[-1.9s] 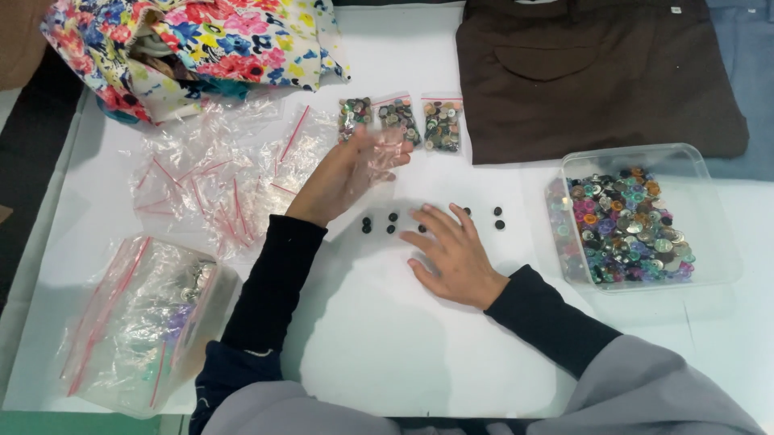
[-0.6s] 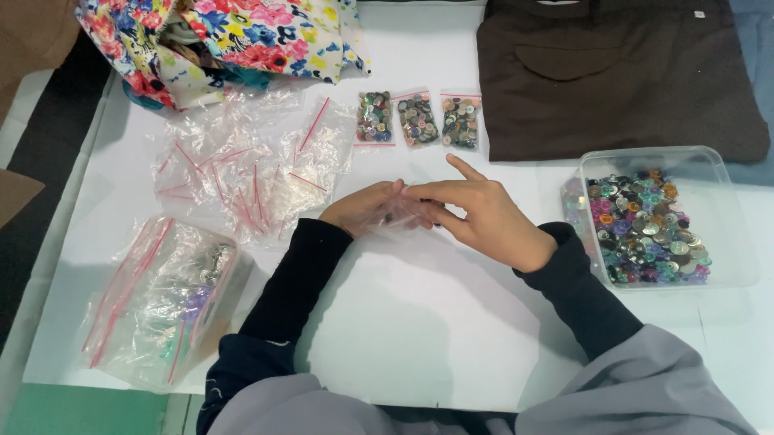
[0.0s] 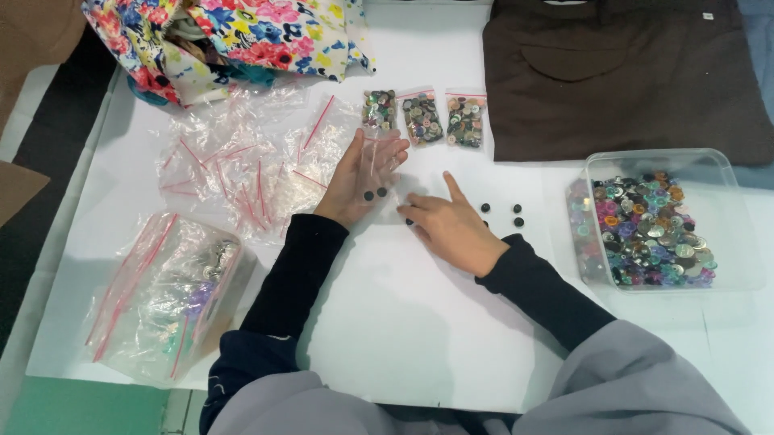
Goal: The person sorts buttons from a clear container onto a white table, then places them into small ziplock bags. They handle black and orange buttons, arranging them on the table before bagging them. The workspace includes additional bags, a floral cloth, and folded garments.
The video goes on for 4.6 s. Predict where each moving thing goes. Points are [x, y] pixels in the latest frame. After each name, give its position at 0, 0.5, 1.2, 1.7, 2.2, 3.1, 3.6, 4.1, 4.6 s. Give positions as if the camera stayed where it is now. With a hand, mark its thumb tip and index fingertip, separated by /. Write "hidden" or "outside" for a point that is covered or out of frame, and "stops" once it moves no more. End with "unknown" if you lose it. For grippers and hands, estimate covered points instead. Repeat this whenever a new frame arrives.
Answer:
small clear ziplock bag: [379, 167] [397, 196] [404, 199] [406, 199] [429, 213] [430, 210] [441, 223] [442, 202] [450, 210]
pair of black buttons: [375, 193] [385, 216] hidden hidden hidden hidden hidden hidden hidden
pair of black buttons: [409, 220] [453, 170] hidden hidden hidden hidden hidden hidden hidden
left hand: [357, 128]/[400, 139] [389, 147]/[428, 166] [399, 150]/[434, 175] [400, 153]/[434, 174] [435, 180]/[454, 205] [439, 175]/[465, 194] [458, 194]/[462, 220] [437, 162]/[467, 170] [452, 175]/[465, 196]
right hand: [419, 229]/[402, 212] [454, 177]/[444, 165] [456, 210]/[449, 191] [459, 213]/[453, 206] [461, 203]/[454, 191] [486, 208]/[487, 197] [467, 215]/[466, 200] [506, 220]/[500, 215] [467, 192]/[457, 182]

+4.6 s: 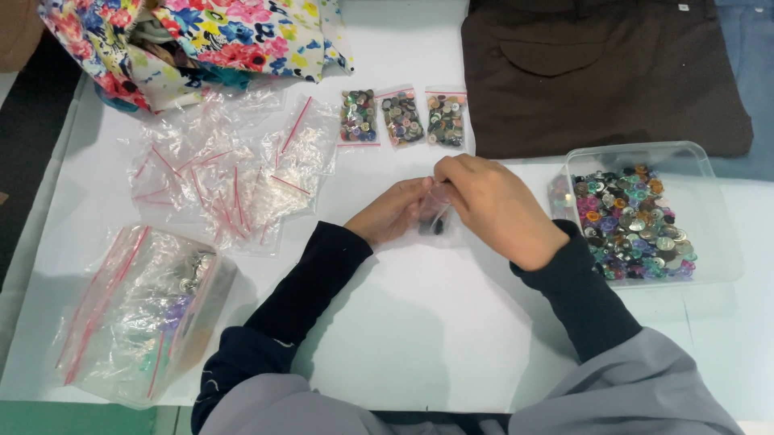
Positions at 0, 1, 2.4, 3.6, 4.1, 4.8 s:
small clear ziplock bag: [434, 208] [413, 189] [445, 176] [456, 181] [459, 176] [458, 175]
left hand: [435, 172]/[450, 193] [391, 147]/[422, 149] [430, 213]/[424, 203] [442, 214]/[432, 193] [440, 211]/[438, 198] [440, 212]/[438, 201]
right hand: [450, 190]/[440, 179] [444, 161]/[429, 149] [442, 198]/[438, 183] [447, 197]/[446, 189] stops

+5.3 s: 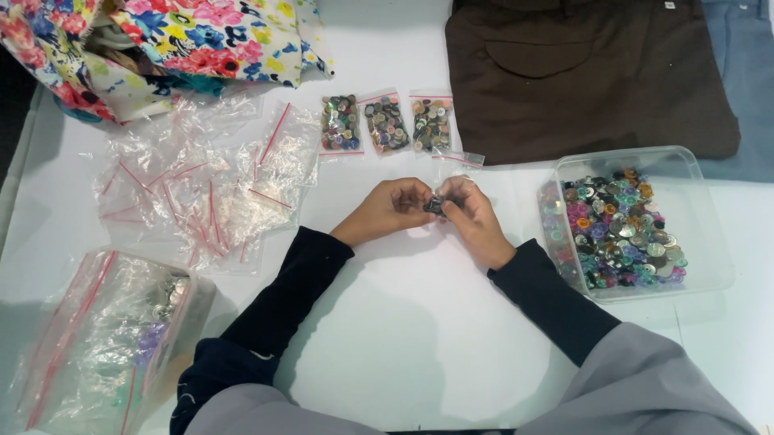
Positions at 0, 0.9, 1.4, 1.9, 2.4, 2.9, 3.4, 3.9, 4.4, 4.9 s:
left hand: [435, 220]/[435, 206] [428, 194]/[428, 185] [430, 192]/[429, 186] [437, 198]/[433, 192] [440, 207]/[433, 198] [432, 188]/[433, 184] [435, 198]/[434, 195] [437, 212]/[435, 190] [434, 213]/[430, 187] [437, 215]/[431, 194]
right hand: [442, 202]/[440, 192] [455, 187]/[452, 179] [453, 185]/[451, 183] [448, 190]/[457, 176] [451, 189]/[456, 177] [447, 190]/[448, 179] [449, 186]/[449, 179] [447, 186]/[445, 181] [440, 195]/[443, 182] [436, 200]/[431, 192]

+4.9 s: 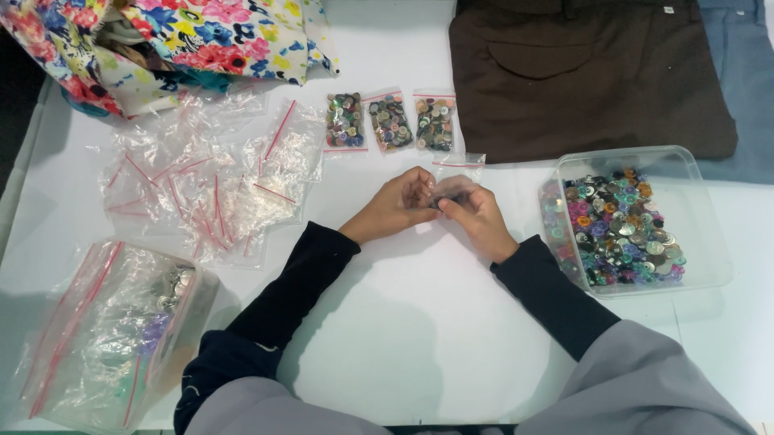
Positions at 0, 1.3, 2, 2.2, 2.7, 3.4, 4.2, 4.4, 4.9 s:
small clear ziplock bag: [453, 181] [454, 171] [446, 176] [445, 174] [453, 179] [452, 169] [445, 165] [438, 166] [445, 168]
left hand: [440, 214]/[433, 194] [436, 195]/[438, 188] [442, 212]/[440, 189] [441, 211]/[437, 195] [439, 197]/[435, 186] stops
right hand: [438, 200]/[433, 192] [455, 181]/[452, 169] [448, 189]/[448, 175] [449, 186]/[449, 176] [448, 194]/[449, 174] [456, 187]/[456, 171] [452, 184]/[458, 172] [450, 186]/[452, 178] [457, 183]/[450, 184]

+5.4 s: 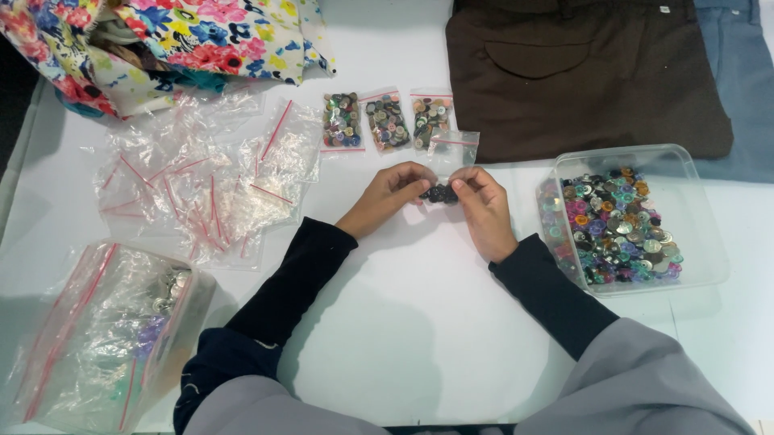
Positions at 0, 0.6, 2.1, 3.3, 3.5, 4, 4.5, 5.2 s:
small clear ziplock bag: [449, 167] [451, 173] [416, 234] [178, 314] [61, 304] [64, 319] [104, 313] [111, 321]
bunch of large ziplock bags with sorted buttons: [103, 331] [103, 331] [103, 331] [103, 331] [103, 331] [84, 296] [110, 303] [113, 286]
left hand: [435, 184]/[441, 179] [435, 190]/[437, 179] [401, 216]/[403, 228] [124, 334]/[125, 330] outside outside [100, 388]/[81, 378] [79, 366]/[37, 345]
right hand: [454, 179]/[450, 182] [447, 187]/[450, 178] [425, 202]/[419, 219] [152, 294]/[148, 301] [25, 293]/[6, 293] [11, 309]/[20, 309] [77, 302]/[74, 298] [100, 323]/[57, 300]

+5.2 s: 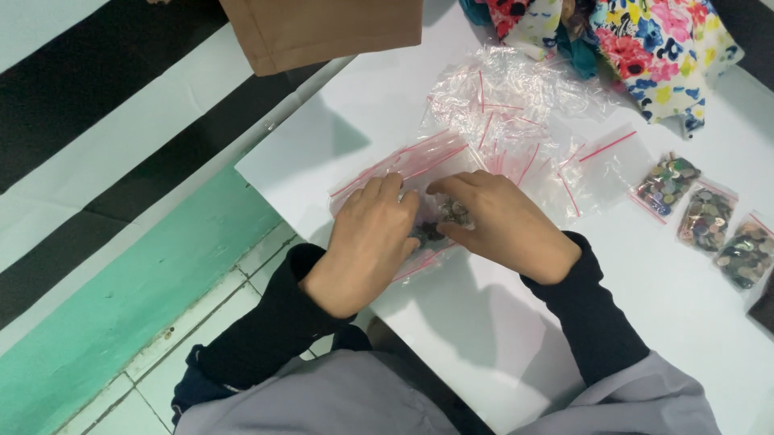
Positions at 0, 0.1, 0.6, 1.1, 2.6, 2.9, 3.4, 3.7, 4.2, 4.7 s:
small clear ziplock bag: [429, 225] [427, 226] [429, 220] [431, 221] [461, 246] [461, 246] hidden hidden hidden hidden
left hand: [404, 243]/[403, 211] [404, 249]/[399, 217] [414, 242]/[401, 206] [413, 240]/[400, 219] [680, 370]/[682, 358] [740, 405]/[763, 400] outside outside outside outside
right hand: [445, 229]/[430, 189] [439, 232]/[426, 192] [438, 219]/[419, 183] [441, 214]/[424, 187] [693, 365]/[702, 346] outside outside outside outside outside

